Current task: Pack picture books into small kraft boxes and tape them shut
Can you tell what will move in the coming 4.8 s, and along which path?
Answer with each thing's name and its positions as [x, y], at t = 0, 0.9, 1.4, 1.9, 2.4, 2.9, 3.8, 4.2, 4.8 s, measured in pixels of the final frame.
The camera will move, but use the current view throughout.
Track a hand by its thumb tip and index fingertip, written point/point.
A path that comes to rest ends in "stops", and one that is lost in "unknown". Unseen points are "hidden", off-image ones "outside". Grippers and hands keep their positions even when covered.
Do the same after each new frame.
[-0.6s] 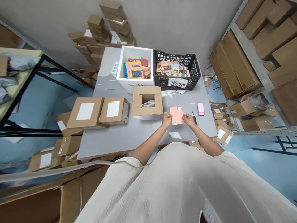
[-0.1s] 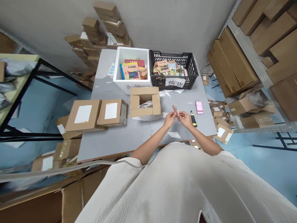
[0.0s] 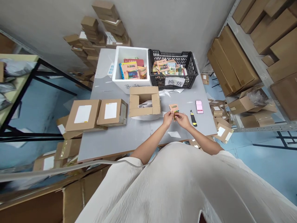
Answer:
small pink picture book: [174, 110] [178, 109] [173, 100] [154, 94] [132, 82] [130, 71] stops
open small kraft box: [145, 102] [145, 102] [145, 102] [145, 102] [145, 102] [145, 102] [147, 102] [146, 104] [112, 106]
left hand: [176, 111]/[175, 114] [175, 113]/[174, 115] [172, 108]/[169, 109] [152, 102]/[151, 103] [130, 89]/[131, 90] [131, 94]/[131, 92] [135, 110]/[136, 104] [135, 115]/[134, 108] [100, 125]/[93, 117]
right hand: [176, 117]/[174, 116] [180, 113]/[181, 113] [178, 106]/[176, 103] [160, 100]/[161, 99] [138, 87]/[141, 86] [141, 88]/[142, 87] [161, 105]/[162, 103] [162, 105]/[162, 102] [135, 102]/[136, 97]

